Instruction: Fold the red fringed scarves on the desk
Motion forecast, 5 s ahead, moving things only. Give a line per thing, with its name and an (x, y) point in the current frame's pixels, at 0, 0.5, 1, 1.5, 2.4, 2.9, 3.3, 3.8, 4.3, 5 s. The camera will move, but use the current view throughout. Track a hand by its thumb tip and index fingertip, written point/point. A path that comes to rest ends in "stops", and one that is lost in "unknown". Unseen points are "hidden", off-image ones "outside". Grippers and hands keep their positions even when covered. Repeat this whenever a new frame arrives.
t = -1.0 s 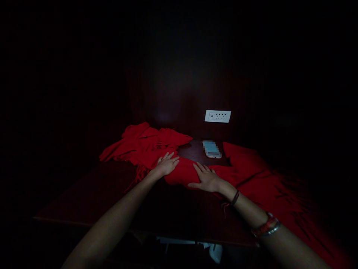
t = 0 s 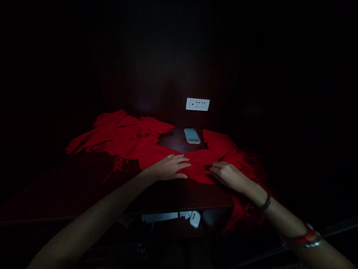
red fringed scarf: (199, 166) (197, 166) (193, 167) (191, 166) (190, 165) (192, 166) (193, 165) (191, 164) stops
left hand: (186, 176)/(190, 166) (190, 176)/(190, 174) (187, 183)/(193, 177) (186, 183)/(193, 177) (186, 184)/(193, 177) (186, 184)/(193, 178) (186, 185)/(193, 178) (187, 186)/(194, 179) (186, 180)/(191, 169) (186, 194)/(192, 172)
right hand: (211, 174)/(207, 173) (204, 153)/(203, 154) (191, 157)/(190, 157) (192, 152)/(191, 151) (189, 147)/(188, 145) (192, 158)/(193, 157) (189, 151)/(189, 153) (189, 147)/(192, 144) (189, 148)/(189, 148) (184, 148)/(185, 148)

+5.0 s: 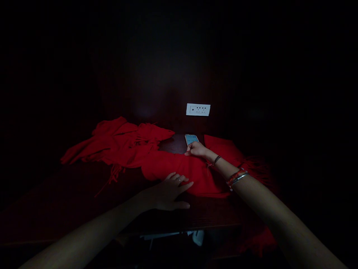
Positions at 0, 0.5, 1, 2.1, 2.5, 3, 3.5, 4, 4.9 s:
red fringed scarf: (191, 172) (193, 174) (199, 180) (197, 173) (203, 176) (204, 177) (202, 178) (203, 176) (204, 179)
left hand: (188, 209)/(194, 183) (189, 193)/(191, 189) (198, 177)/(199, 170) (192, 178)/(185, 163) (196, 182)/(198, 168) (198, 187)/(198, 172) unknown
right hand: (186, 155)/(187, 155) (206, 160)/(206, 161) (211, 168)/(209, 167) (242, 146)/(248, 148) (243, 178)/(241, 171) (269, 188)/(264, 188) (232, 166)/(231, 160) (234, 154)/(233, 153) (229, 151)/(227, 147)

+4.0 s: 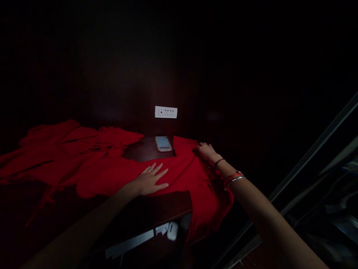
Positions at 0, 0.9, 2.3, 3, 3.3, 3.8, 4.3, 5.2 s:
red fringed scarf: (172, 174) (173, 176) (167, 174) (162, 168) (165, 167) (166, 167) stops
left hand: (168, 185)/(167, 170) (182, 159)/(181, 153) (104, 160)/(107, 156) (72, 152)/(65, 160) (73, 154)/(69, 164) (66, 154)/(65, 162) (63, 155)/(61, 162) (46, 174)/(39, 186)
right hand: (197, 150)/(197, 150) (192, 149)/(191, 145) (130, 165)/(131, 154) (104, 154)/(107, 152) (92, 168)/(100, 159) (95, 157)/(97, 150) (104, 166)/(92, 154) (94, 181)/(87, 161)

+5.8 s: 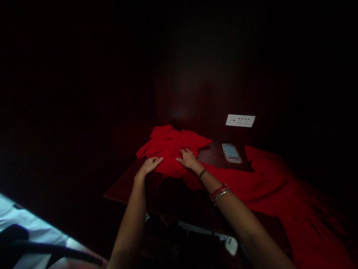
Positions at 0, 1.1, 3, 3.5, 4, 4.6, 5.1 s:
red fringed scarf: (241, 185) (243, 186) (264, 134) (225, 177) (231, 202) (231, 211) (226, 211)
left hand: (162, 160)/(160, 164) (156, 160)/(153, 165) (180, 92)/(173, 80) (203, 102)/(202, 93) (216, 142)/(210, 136) (211, 166)/(209, 166) (210, 165)/(211, 164)
right hand: (176, 159)/(180, 150) (181, 170)/(180, 159) (263, 114)/(249, 109) (241, 157)/(234, 154) (236, 179)/(235, 177) (239, 177)/(242, 170) (220, 209)/(216, 194)

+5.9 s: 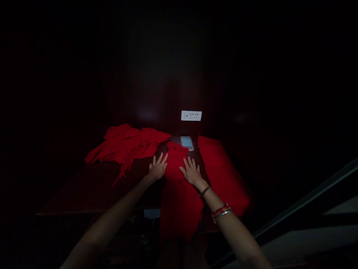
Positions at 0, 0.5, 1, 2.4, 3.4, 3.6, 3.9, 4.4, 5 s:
left hand: (167, 166)/(167, 157) (169, 169)/(166, 157) (170, 155)/(165, 154) (167, 181)/(162, 164) (166, 191)/(172, 182) (166, 191)/(171, 181) (171, 196)/(173, 182) (171, 152)/(165, 151) (172, 154)/(170, 157)

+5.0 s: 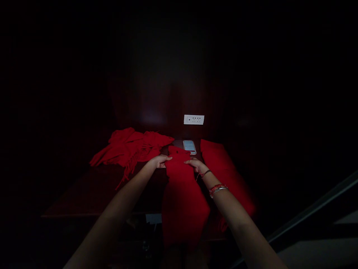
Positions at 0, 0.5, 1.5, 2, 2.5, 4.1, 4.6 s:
red fringed scarf: (185, 194) (182, 198) (184, 195) (183, 191) (183, 189) (215, 167) (218, 174)
left hand: (175, 157)/(173, 160) (166, 167)/(167, 165) (177, 153)/(177, 160) (176, 152)/(174, 147) (176, 154)/(178, 144) (208, 143)/(209, 132) (206, 146)/(205, 141)
right hand: (184, 163)/(183, 160) (171, 182)/(170, 183) (187, 160)/(187, 158) unknown

